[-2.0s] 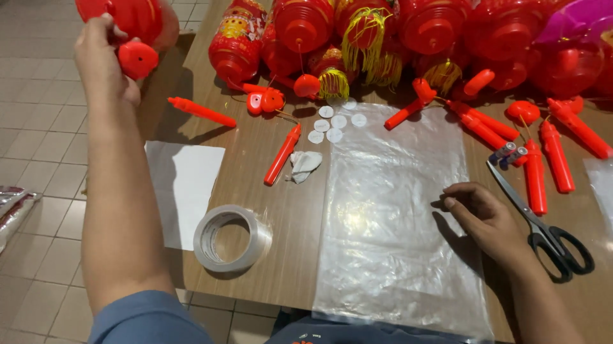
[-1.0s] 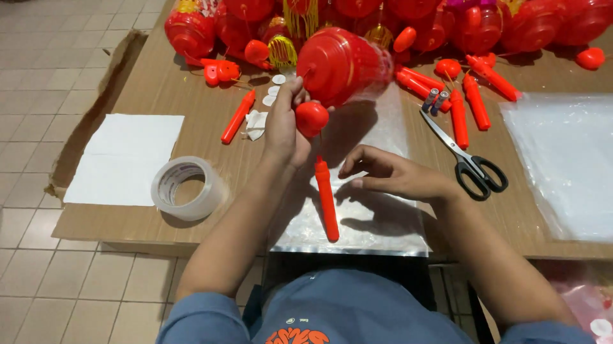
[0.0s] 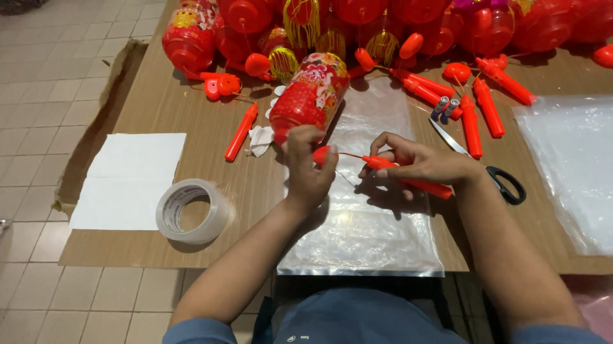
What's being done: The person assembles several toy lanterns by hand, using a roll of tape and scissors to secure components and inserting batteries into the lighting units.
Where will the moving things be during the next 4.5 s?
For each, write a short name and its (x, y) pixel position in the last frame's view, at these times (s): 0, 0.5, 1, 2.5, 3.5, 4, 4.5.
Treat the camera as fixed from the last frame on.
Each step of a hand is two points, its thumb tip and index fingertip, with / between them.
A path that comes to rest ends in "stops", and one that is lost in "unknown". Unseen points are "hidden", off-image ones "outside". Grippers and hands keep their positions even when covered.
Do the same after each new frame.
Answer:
red tube lantern handle: (414, 180) (396, 168) (378, 158) (357, 146) (367, 155) (355, 150) (366, 150)
small red handle cap: (373, 162) (362, 158) (347, 150) (327, 146) (336, 147) (323, 148) (332, 213)
left hand: (335, 147)/(322, 137) (370, 176)/(369, 148) (355, 158)/(353, 145) (342, 144)/(334, 157) (352, 159)/(344, 140) (336, 141)/(327, 155) (359, 163)/(355, 142)
right hand: (377, 174)/(370, 159) (386, 169)/(384, 179) (371, 176)/(371, 163) (352, 158)/(348, 142) (360, 166)/(348, 143) (359, 152)/(346, 137) (355, 169)/(358, 126)

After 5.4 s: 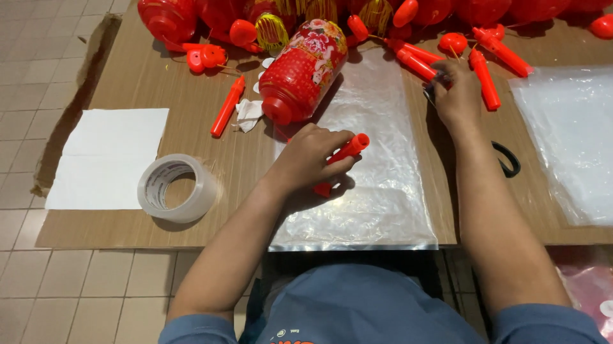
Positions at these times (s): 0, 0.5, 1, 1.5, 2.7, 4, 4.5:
red tube lantern handle: (347, 152) (346, 146) (346, 146) (348, 149) (412, 96) (356, 134) (358, 132)
small red handle cap: (323, 190) (323, 190) (323, 190) (323, 190) (328, 176) (315, 125) (311, 123)
blue and white AA battery: (431, 88) (393, 92) hidden hidden hidden hidden hidden
blue and white AA battery: (420, 98) (405, 109) (384, 130) (372, 121) (413, 52) (324, 127) (323, 125)
left hand: (353, 157)/(346, 151) (355, 152)/(344, 143) (355, 154)/(346, 140) (358, 156)/(348, 142) (327, 183)/(321, 179) (313, 109)/(313, 128) (302, 100)/(315, 125)
right hand: (437, 80)/(432, 65) (398, 92)/(402, 75) (368, 127)/(367, 95) (359, 115)/(374, 100) (430, 63)/(397, 73) (346, 148)/(339, 124) (345, 146)/(340, 122)

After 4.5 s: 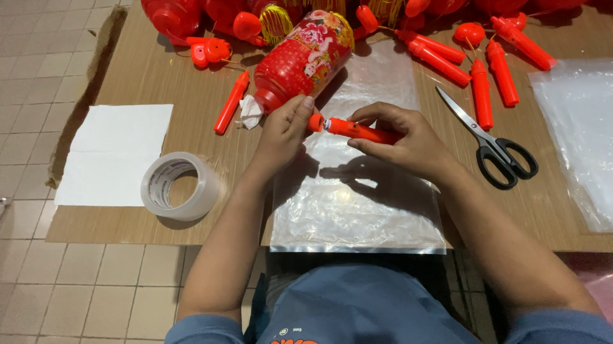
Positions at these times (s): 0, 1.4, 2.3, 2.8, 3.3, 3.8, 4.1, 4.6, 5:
red tube lantern handle: (364, 132) (358, 139) (351, 139) (362, 151) (351, 137) (351, 141) (353, 138) (364, 153) (351, 141)
small red handle cap: (315, 122) (323, 132) (318, 128) (328, 135) (320, 128) (322, 133) (317, 127) (328, 139) (320, 131)
left hand: (306, 98)/(319, 124) (322, 110)/(322, 135) (315, 104)/(316, 133) (322, 113)/(324, 135) (316, 111)/(316, 131) (315, 113)/(319, 133) (310, 107)/(312, 131) (321, 120)/(318, 140) (313, 109)/(310, 134)
right hand: (350, 147)/(345, 122) (345, 146)/(342, 129) (342, 146)/(347, 138) (352, 137)/(347, 148) (345, 141)/(334, 132) (348, 141)/(346, 134) (343, 145)/(348, 134) (353, 136)/(352, 156) (339, 146)/(343, 135)

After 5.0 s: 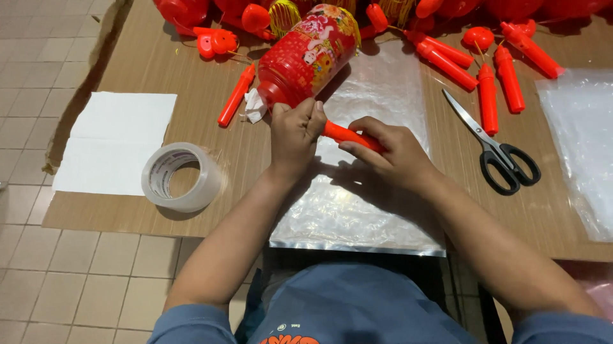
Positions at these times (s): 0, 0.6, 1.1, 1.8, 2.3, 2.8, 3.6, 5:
red floral lantern with yellow tassel: (308, 56) (308, 56) (308, 56) (308, 56) (311, 58) (359, 112) (318, 105) (315, 96)
red tube lantern handle: (356, 140) (360, 146) (356, 141) (369, 120) (442, 90) (445, 69) (398, 88) (392, 98)
small red handle cap: (326, 128) (327, 123) (327, 119) (343, 91) (430, 24) (437, 5) (385, 51) (380, 56)
left hand: (320, 106)/(316, 130) (339, 116)/(326, 133) (319, 102)/(318, 108) (301, 94)/(302, 87) (298, 114)/(293, 64) (360, 147)/(321, 83) (274, 78)/(330, 77) (270, 75)/(311, 68)
right hand: (344, 144)/(348, 133) (342, 151)/(347, 153) (353, 139)/(348, 147) (371, 118)/(358, 125) (444, 93)/(423, 98) (447, 52)/(426, 51) (399, 88)/(398, 103) (400, 86)/(378, 95)

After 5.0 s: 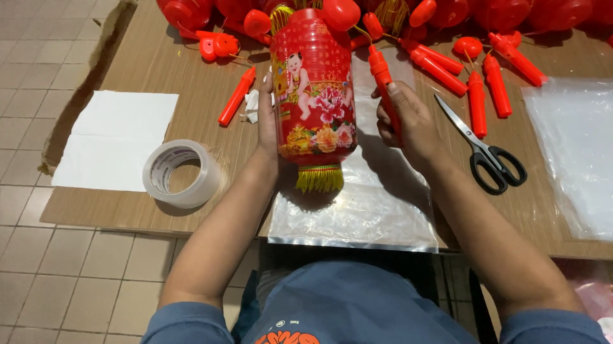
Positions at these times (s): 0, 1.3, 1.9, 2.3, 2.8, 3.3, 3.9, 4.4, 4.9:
red floral lantern with yellow tassel: (314, 94) (325, 130) (335, 131) (338, 135) (336, 149) (337, 143) (331, 139) (322, 118) (278, 93)
red tube lantern handle: (387, 97) (374, 113) (384, 108) (390, 106) (381, 99) (389, 98) (395, 97) (394, 97) (370, 118)
small red handle cap: (375, 58) (365, 85) (374, 76) (381, 70) (371, 66) (380, 61) (386, 54) (386, 53) (354, 82)
left hand: (271, 74)/(311, 68) (284, 81)/(295, 88) (286, 74)/(306, 85) (297, 80)/(316, 92) (297, 79)/(340, 94) (303, 77)/(315, 106) (329, 100)/(320, 95) (324, 102)/(317, 100) (307, 97)/(309, 96)
right hand: (394, 86)/(373, 95) (375, 101)/(360, 110) (385, 93)/(375, 107) (392, 89)/(382, 102) (386, 92)/(374, 106) (394, 86)/(383, 101) (404, 79)/(382, 94) (402, 80)/(380, 93) (372, 102)/(354, 114)

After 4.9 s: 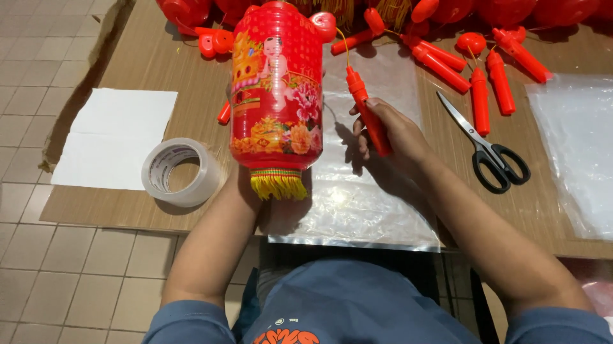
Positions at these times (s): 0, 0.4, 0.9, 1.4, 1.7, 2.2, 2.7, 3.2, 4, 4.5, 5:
red floral lantern with yellow tassel: (277, 91) (279, 90) (287, 89) (296, 91) (309, 95) (330, 107) (331, 104) (339, 87) (318, 69) (299, 60) (299, 60)
red tube lantern handle: (370, 117) (376, 116) (380, 115) (383, 113) (386, 111) (390, 108) (390, 106) (409, 97) (395, 103) (367, 137) (373, 136)
small red handle cap: (353, 79) (357, 78) (364, 77) (370, 72) (375, 71) (382, 66) (386, 63) (411, 53) (391, 60) (345, 125) (345, 128)
left hand: (305, 96)/(309, 93) (278, 135)/(289, 127) (266, 141)/(284, 129) (276, 80)/(307, 67) (268, 75)/(306, 61) (311, 99)/(290, 66) (324, 111)/(288, 65) (344, 122)/(328, 86) (340, 123)/(343, 87) (352, 135)/(355, 102) (356, 135)/(351, 124)
right hand: (373, 100)/(354, 112) (382, 90)/(357, 116) (382, 86)/(363, 117) (385, 83)/(367, 116) (393, 79)/(372, 116) (398, 77)/(375, 111) (397, 81)/(375, 105) (423, 68)/(395, 97) (386, 93)/(379, 105) (351, 142)/(351, 143) (363, 140)/(348, 134)

